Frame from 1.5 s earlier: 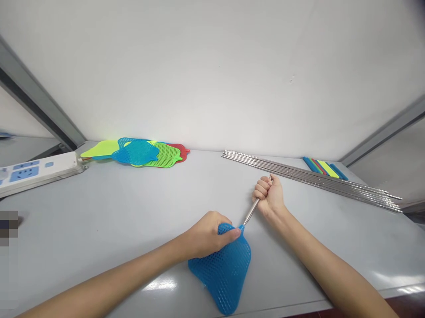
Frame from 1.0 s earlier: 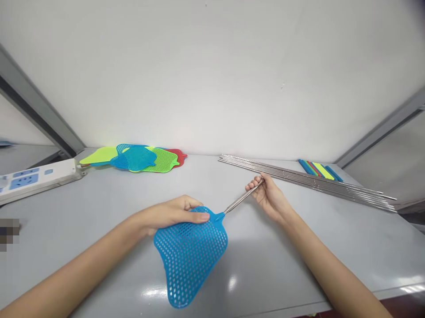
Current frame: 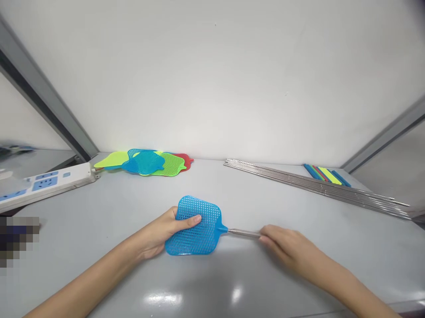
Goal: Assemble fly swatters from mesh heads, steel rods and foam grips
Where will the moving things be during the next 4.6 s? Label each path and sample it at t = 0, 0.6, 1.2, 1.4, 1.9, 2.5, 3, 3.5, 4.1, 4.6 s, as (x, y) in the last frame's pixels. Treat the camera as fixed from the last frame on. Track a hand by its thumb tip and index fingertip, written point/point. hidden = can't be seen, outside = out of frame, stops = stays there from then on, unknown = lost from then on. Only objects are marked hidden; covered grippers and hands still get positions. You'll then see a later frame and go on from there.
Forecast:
blue mesh swatter head: (195, 226) (192, 222) (191, 221) (192, 222) (187, 221) (201, 186) (220, 191) (209, 189) (213, 195) (222, 220)
steel rod: (247, 233) (237, 231) (235, 229) (236, 227) (235, 229) (223, 250) (219, 256) (222, 251) (225, 257) (252, 297)
left hand: (202, 216)/(209, 216) (200, 214)/(201, 216) (200, 213)/(201, 213) (200, 213)/(202, 213) (194, 212)/(201, 210) (204, 191)/(213, 184) (219, 192)/(223, 179) (210, 190)/(213, 179) (214, 197)/(221, 189) (206, 191)/(213, 189)
right hand: (265, 241)/(267, 251) (250, 234)/(259, 245) (247, 226)/(260, 241) (246, 226)/(260, 240) (247, 229)/(247, 243) (217, 265)/(217, 270) (224, 262)/(216, 298) (230, 252)/(231, 290) (232, 257)/(235, 299) (257, 287)/outside

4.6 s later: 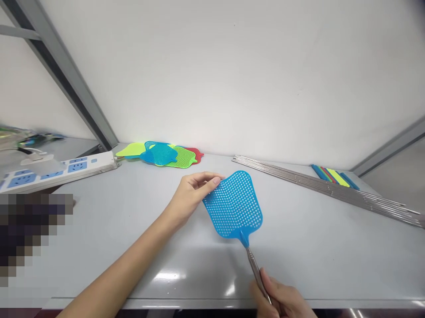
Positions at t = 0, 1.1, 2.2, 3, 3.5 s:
blue mesh swatter head: (233, 206) (217, 226) (229, 189) (223, 194) (224, 186)
steel rod: (257, 273) (264, 297) (230, 246) (231, 243) (229, 233)
left hand: (220, 180)/(226, 178) (208, 196)/(208, 198) (233, 199)/(251, 220) (228, 203)/(232, 231) (231, 200)/(232, 224)
right hand: (262, 265)/(277, 317) (275, 273)/outside (239, 248)/(229, 278) (237, 255)/(243, 276) (234, 233)/(232, 258)

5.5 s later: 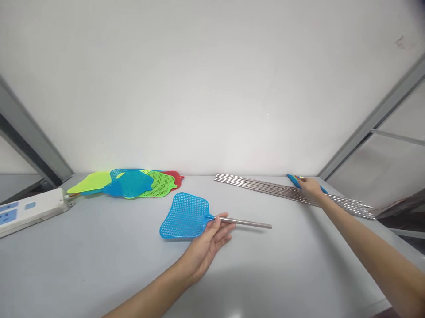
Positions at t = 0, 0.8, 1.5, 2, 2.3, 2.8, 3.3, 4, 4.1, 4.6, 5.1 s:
blue mesh swatter head: (186, 218) (186, 218) (181, 221) (159, 212) (162, 211) (158, 223) (155, 225) stops
steel rod: (244, 223) (246, 226) (240, 222) (220, 211) (220, 209) (218, 209) (219, 208) (219, 209) (219, 210) (219, 211) (219, 214)
blue foam grip: hidden hidden (286, 170) (251, 182) (252, 184) (255, 196) (252, 201) (252, 203) (252, 202) (252, 204) (252, 207)
left hand: (218, 219)/(226, 216) (217, 220)/(228, 218) (214, 219)/(222, 218) (195, 207)/(203, 207) (196, 206)/(201, 205) (202, 208)/(204, 209) (202, 208)/(205, 207) (203, 208)/(206, 208) (203, 209)/(206, 208) (204, 211)/(208, 211) (205, 212)/(209, 212)

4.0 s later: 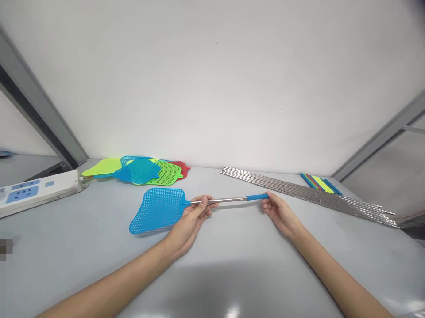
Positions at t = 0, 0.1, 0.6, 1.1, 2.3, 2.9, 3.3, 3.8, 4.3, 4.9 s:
blue mesh swatter head: (158, 210) (158, 211) (159, 211) (160, 211) (172, 173) (184, 150) (173, 145) (195, 154) (206, 158) (199, 157)
steel rod: (223, 201) (223, 201) (223, 202) (223, 205) (207, 209) (195, 215) (187, 216) (198, 217) (204, 220) (200, 236)
blue foam grip: (258, 197) (257, 197) (258, 198) (258, 202) (236, 239) (201, 249) (194, 246) (199, 247) (203, 248) (202, 254)
left hand: (206, 198)/(210, 198) (206, 199)/(210, 198) (207, 201)/(211, 201) (208, 202)/(212, 203) (201, 197)/(204, 192) (194, 187)/(204, 188) (184, 182)/(198, 187) (198, 190)/(206, 201) (206, 193)/(213, 203) (204, 173)/(201, 201)
right hand: (269, 192)/(265, 196) (269, 192)/(265, 196) (268, 194)/(265, 197) (267, 198)/(262, 200) (243, 245)/(231, 245) (194, 265)/(207, 278) (183, 261)/(200, 273) (187, 258)/(201, 274) (192, 256)/(209, 275) (186, 259)/(205, 280)

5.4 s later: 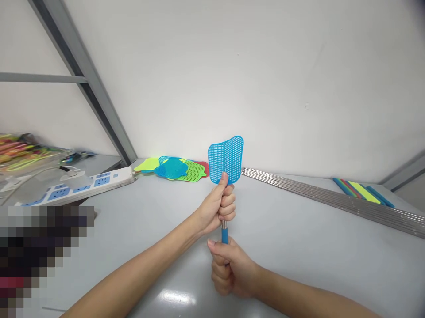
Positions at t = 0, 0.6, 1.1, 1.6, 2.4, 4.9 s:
blue mesh swatter head: (226, 160) (222, 162) (216, 164) (184, 161) (172, 185) hidden
steel rod: (224, 223) hidden hidden (211, 201) (241, 190) hidden
blue foam grip: (225, 238) (224, 239) (224, 244) (229, 233) (285, 191) (243, 264)
left hand: (226, 174)/(224, 196) (222, 179)/(221, 203) (218, 182)/(218, 208) (201, 173)/(214, 181) (235, 197)/(237, 196) (248, 275)/(246, 313)
right hand: (211, 240)/(228, 260) (211, 243)/(231, 262) (211, 252)/(233, 265) (227, 220)/(224, 221) (282, 193)/(276, 192) (238, 197)/(251, 221)

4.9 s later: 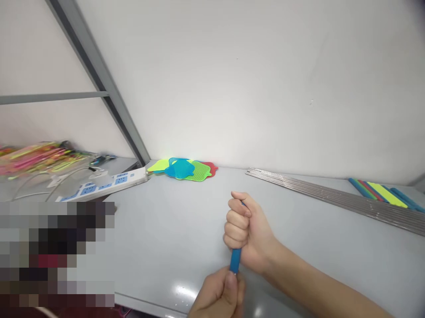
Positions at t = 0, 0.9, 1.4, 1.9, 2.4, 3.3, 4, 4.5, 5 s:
blue mesh swatter head: hidden hidden hidden hidden hidden (242, 255) (213, 141) (206, 111) (206, 116)
steel rod: hidden hidden hidden hidden hidden (284, 213) (271, 147) (268, 127) (258, 131)
blue foam grip: (236, 257) (253, 257) (250, 269) (255, 264) (253, 260) (309, 193) (329, 151) (322, 135) (296, 137)
left hand: (239, 267)/(238, 303) (260, 268)/(253, 295) (270, 276)/(243, 301) unknown
right hand: (234, 196)/(247, 218) (254, 182)/(267, 214) (240, 194)/(257, 222) (241, 188)/(258, 215) (239, 185)/(255, 211) (360, 127)/(360, 166) (371, 130)/(369, 149) (357, 121)/(341, 126) (326, 130)/(311, 134)

